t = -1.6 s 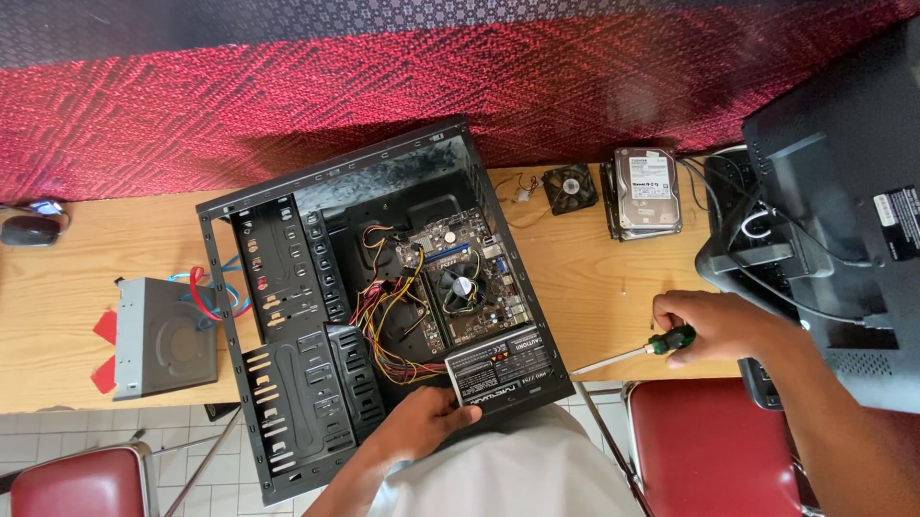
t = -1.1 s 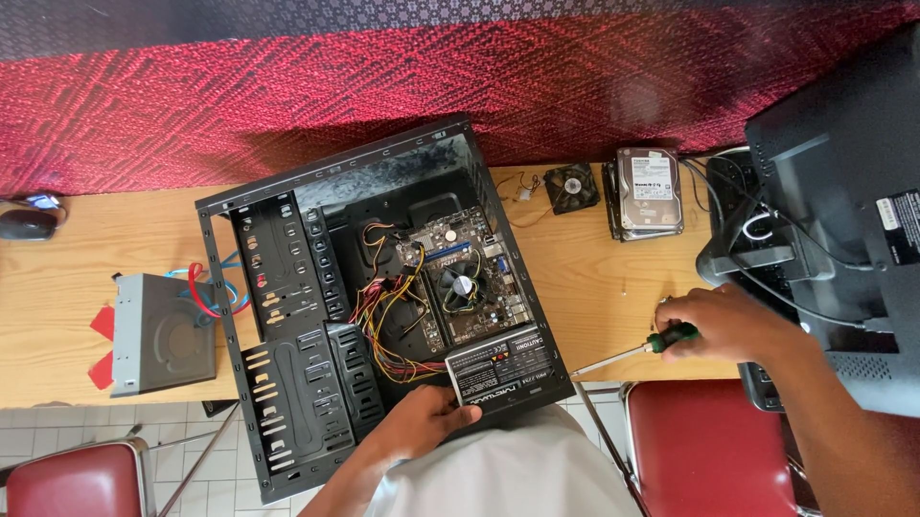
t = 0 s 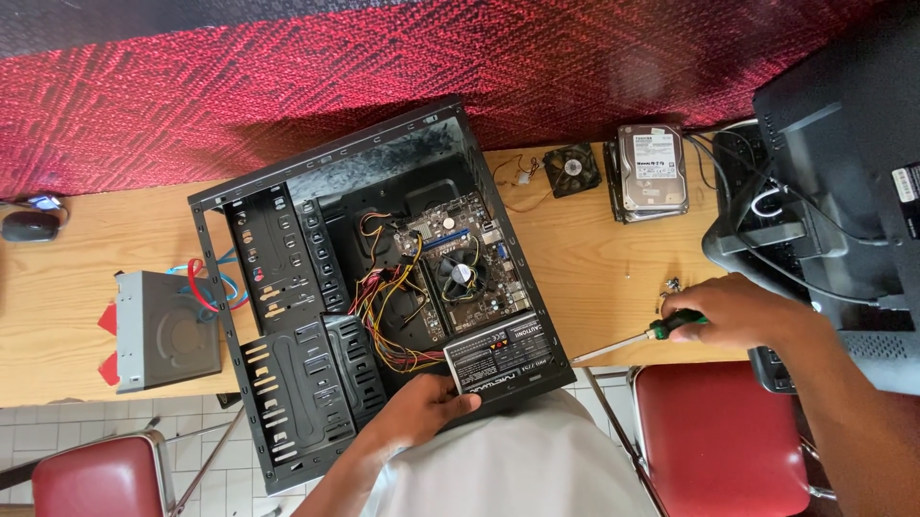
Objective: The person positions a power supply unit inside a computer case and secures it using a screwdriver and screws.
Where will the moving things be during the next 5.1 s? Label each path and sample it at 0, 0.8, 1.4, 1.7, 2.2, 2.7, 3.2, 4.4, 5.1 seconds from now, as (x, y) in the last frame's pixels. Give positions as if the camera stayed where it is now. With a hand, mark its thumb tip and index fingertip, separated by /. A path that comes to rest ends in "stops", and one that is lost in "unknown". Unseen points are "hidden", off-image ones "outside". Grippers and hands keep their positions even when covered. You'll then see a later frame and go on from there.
right hand: (674, 340)/(671, 327) (690, 334)/(671, 310) (690, 346)/(664, 307) (692, 333)/(679, 308) (682, 334)/(658, 315) (695, 337)/(676, 310) (695, 343)/(671, 305) (700, 341)/(686, 317) (720, 332)/(676, 309)

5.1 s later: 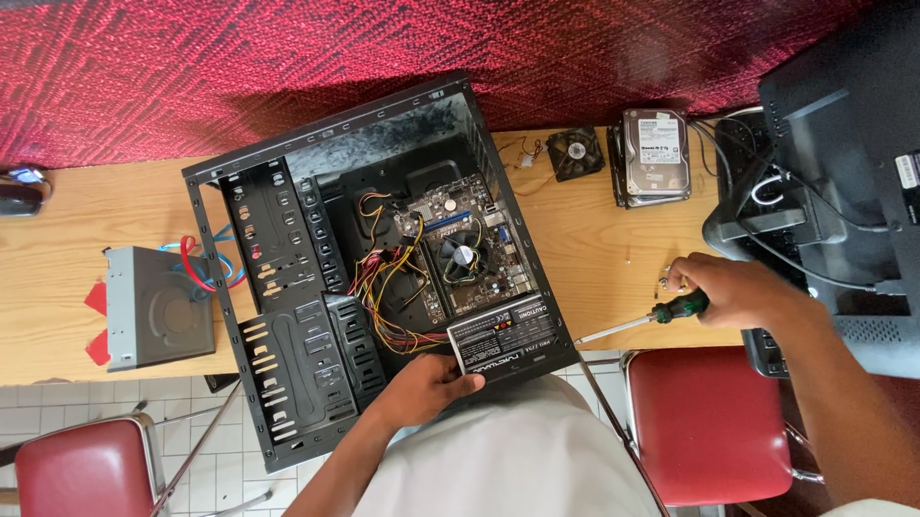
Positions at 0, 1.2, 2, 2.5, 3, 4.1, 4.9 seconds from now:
right hand: (720, 314)/(677, 292) (691, 313)/(676, 303) (691, 327)/(693, 299) (679, 307)/(676, 300) (689, 321)/(685, 297) (688, 326)/(686, 300) (688, 331)/(682, 296)

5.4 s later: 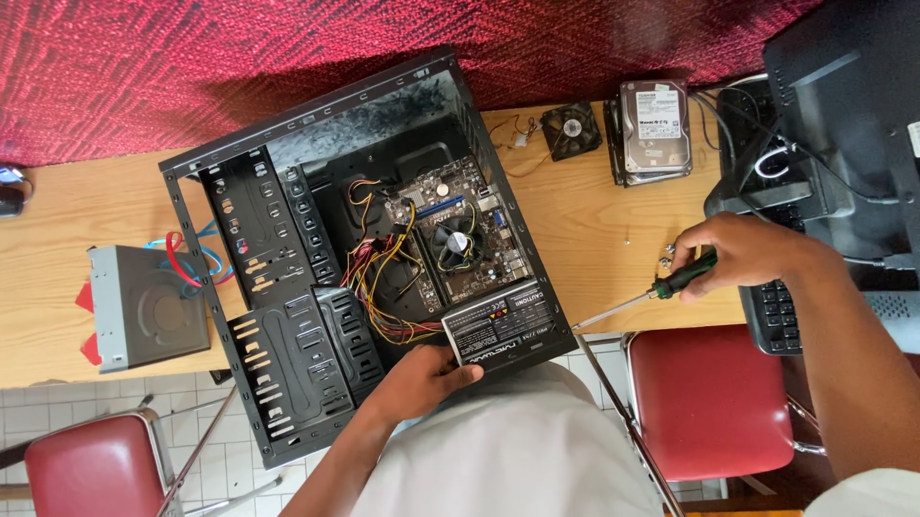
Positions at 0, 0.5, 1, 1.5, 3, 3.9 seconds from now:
green-handled screwdriver: (653, 292) (654, 291) (657, 295) (655, 296) (683, 233) (690, 243)
left hand: (481, 368)/(437, 379) (481, 368)/(442, 381) (484, 369)/(438, 379) (480, 367)/(445, 383) (451, 326)/(453, 332) (449, 332)/(452, 325)
right hand: (684, 301)/(679, 280) (685, 301)/(677, 277) (683, 297)/(670, 282) (680, 292)/(666, 284) (685, 260)/(693, 253) (648, 240)/(677, 244)

